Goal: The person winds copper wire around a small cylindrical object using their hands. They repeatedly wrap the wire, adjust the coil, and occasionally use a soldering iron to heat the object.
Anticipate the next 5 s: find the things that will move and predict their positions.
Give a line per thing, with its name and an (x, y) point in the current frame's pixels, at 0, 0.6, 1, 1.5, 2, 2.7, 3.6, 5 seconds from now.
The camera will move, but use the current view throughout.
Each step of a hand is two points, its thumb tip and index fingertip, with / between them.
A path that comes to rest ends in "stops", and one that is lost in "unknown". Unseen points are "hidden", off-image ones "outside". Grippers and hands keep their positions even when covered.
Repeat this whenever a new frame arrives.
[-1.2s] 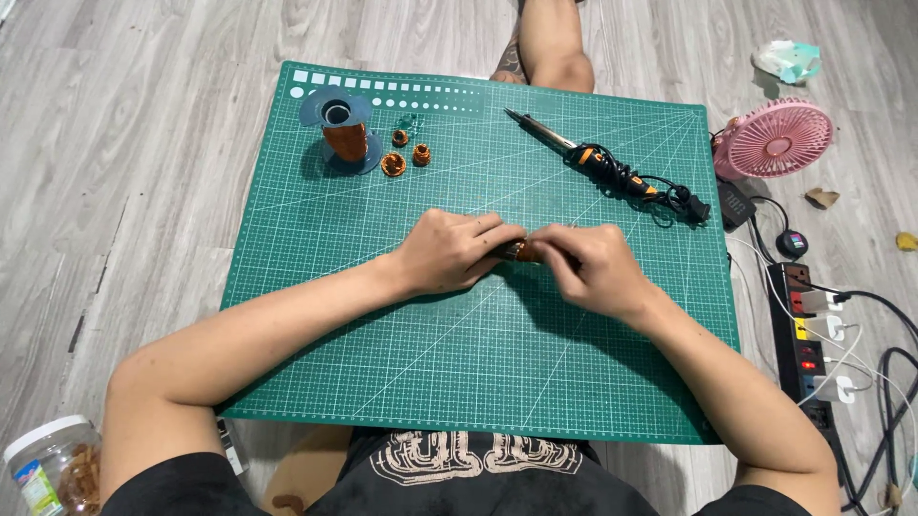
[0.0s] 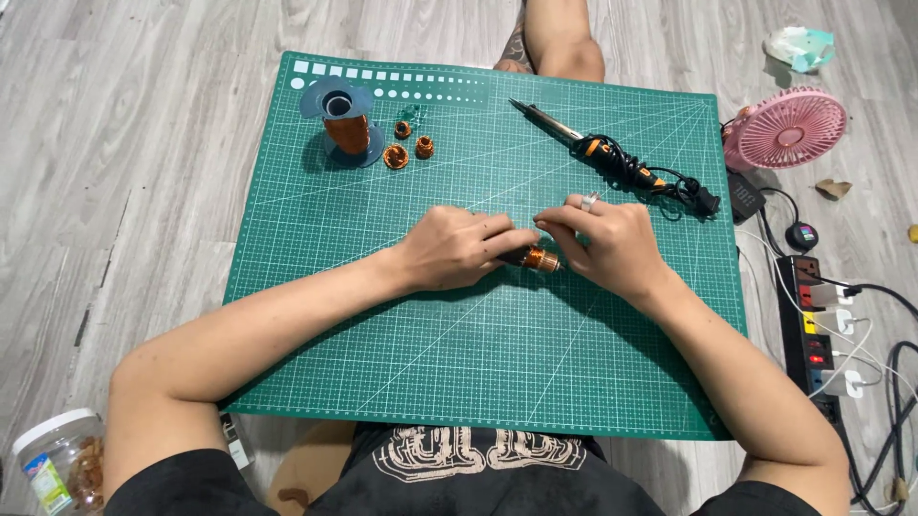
dark cylindrical tool wound with copper wire: (528, 258) (514, 215) (523, 242) (524, 245) (524, 232) (517, 230) (526, 256) (526, 252)
left hand: (514, 252)/(533, 231) (494, 229)/(515, 197) (517, 245)/(528, 222) (515, 248)/(529, 227) (514, 239)/(527, 214) (506, 237)/(524, 215) (510, 257)/(529, 237) (510, 255)/(530, 238)
right hand: (548, 218)/(544, 221) (533, 241)/(528, 244) (552, 214)/(550, 221) (553, 212)/(551, 216) (552, 225)/(545, 222) (539, 239)/(531, 243) (543, 225)/(540, 227) (553, 223)/(552, 231)

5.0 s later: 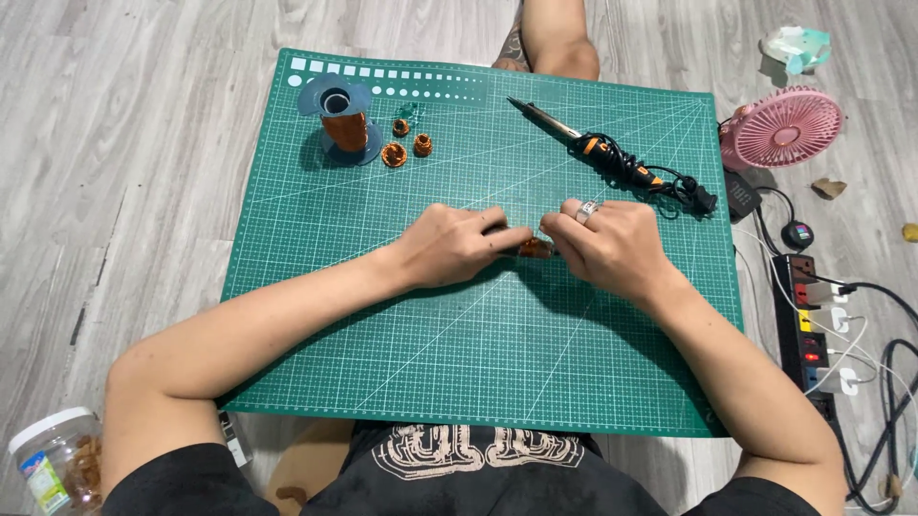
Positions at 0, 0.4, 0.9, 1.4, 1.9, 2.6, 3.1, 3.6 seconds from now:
dark cylindrical tool wound with copper wire: (526, 247) (522, 252) (521, 234) (518, 233) (521, 241) (522, 234) (507, 200) (508, 225)
left hand: (511, 250)/(530, 232) (509, 254)/(529, 236) (507, 240)/(530, 215) (501, 240)/(530, 214) (510, 246)/(530, 225) (515, 245)/(539, 211) (505, 217)/(519, 179) (494, 237)/(514, 186)
right hand: (553, 217)/(552, 225) (550, 214)/(549, 221) (539, 233)/(552, 241) (544, 239)/(547, 241) (546, 227)/(547, 231) (549, 216)/(549, 222) (535, 232)/(530, 236) (536, 235)/(532, 239)

